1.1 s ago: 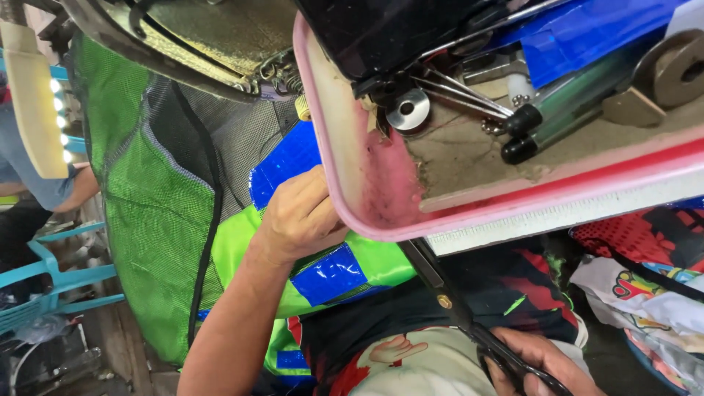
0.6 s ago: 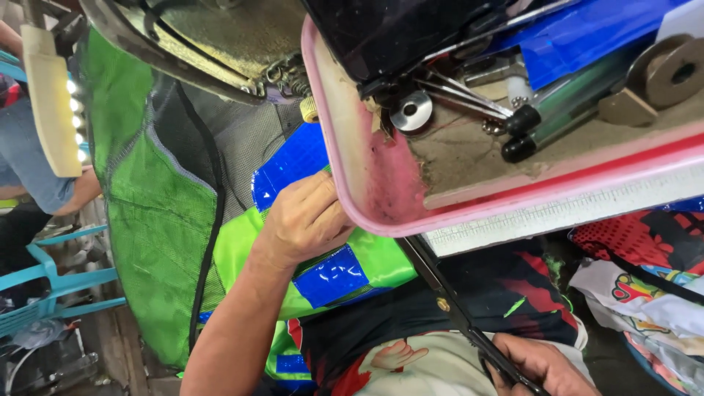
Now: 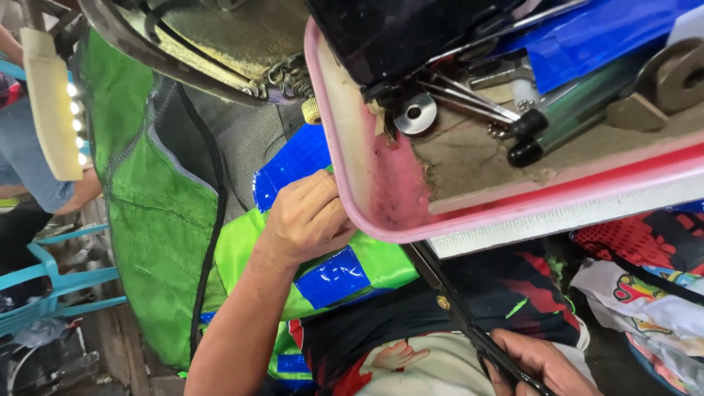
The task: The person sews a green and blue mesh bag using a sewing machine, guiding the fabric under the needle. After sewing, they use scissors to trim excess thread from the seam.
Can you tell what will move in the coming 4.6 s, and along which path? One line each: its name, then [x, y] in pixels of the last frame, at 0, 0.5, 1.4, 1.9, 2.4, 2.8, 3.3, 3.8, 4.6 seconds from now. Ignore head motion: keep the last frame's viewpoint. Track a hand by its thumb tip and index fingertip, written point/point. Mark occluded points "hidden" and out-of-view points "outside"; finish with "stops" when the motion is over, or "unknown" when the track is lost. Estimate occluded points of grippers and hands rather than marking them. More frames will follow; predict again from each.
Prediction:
black tailor scissors: [455, 315] [449, 315] [443, 314] [448, 311] [442, 309] [445, 309] [440, 304] stops
left hand: [353, 198]/[342, 210] [360, 200]/[348, 207] [346, 187]/[336, 209] [338, 182]/[335, 206] [344, 188]/[328, 217] [338, 189]/[330, 214] [350, 194]/[329, 215] [334, 190]/[328, 210] [332, 191]/[339, 197]
right hand: [508, 374]/[500, 383] [495, 380]/[468, 374] [496, 383]/[459, 337] [517, 367]/[479, 333] [474, 370]/[457, 341] [488, 361]/[468, 355] [511, 362]/[459, 326] [512, 356]/[467, 350] [517, 353]/[479, 361]

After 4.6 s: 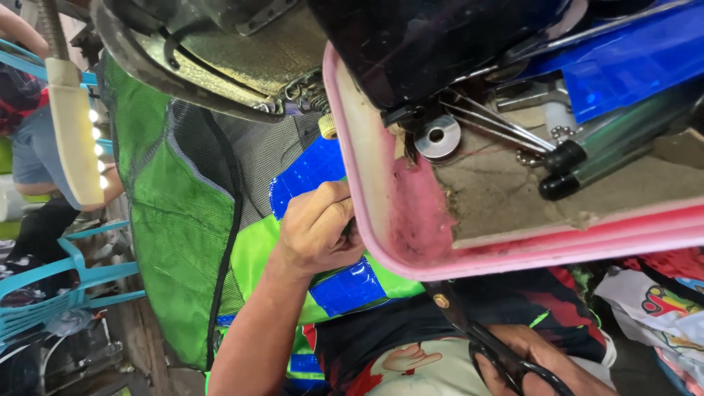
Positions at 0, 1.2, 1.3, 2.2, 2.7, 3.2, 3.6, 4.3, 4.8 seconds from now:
black tailor scissors: [455, 314] [443, 314] [443, 315] [438, 311] [500, 306] [695, 231] [683, 156] [624, 214] [624, 214]
green and blue mesh bag: [244, 210] [246, 210] [246, 210] [249, 210] [253, 204] [253, 204] [251, 212] [247, 224] [242, 229]
left hand: [349, 201]/[356, 206] [347, 204]/[358, 214] [346, 204]/[359, 214] [344, 206]/[363, 210] [335, 211]/[343, 213] outside [377, 319]/[376, 293] [351, 330]/[352, 324] [355, 266]/[363, 221]
right hand: [540, 373]/[499, 377] [508, 387]/[489, 382] [514, 381]/[490, 381] [497, 370]/[473, 367] [534, 373]/[526, 371] [681, 258]/outside [686, 169]/outside [409, 327]/[388, 320] [388, 338]/[366, 327]

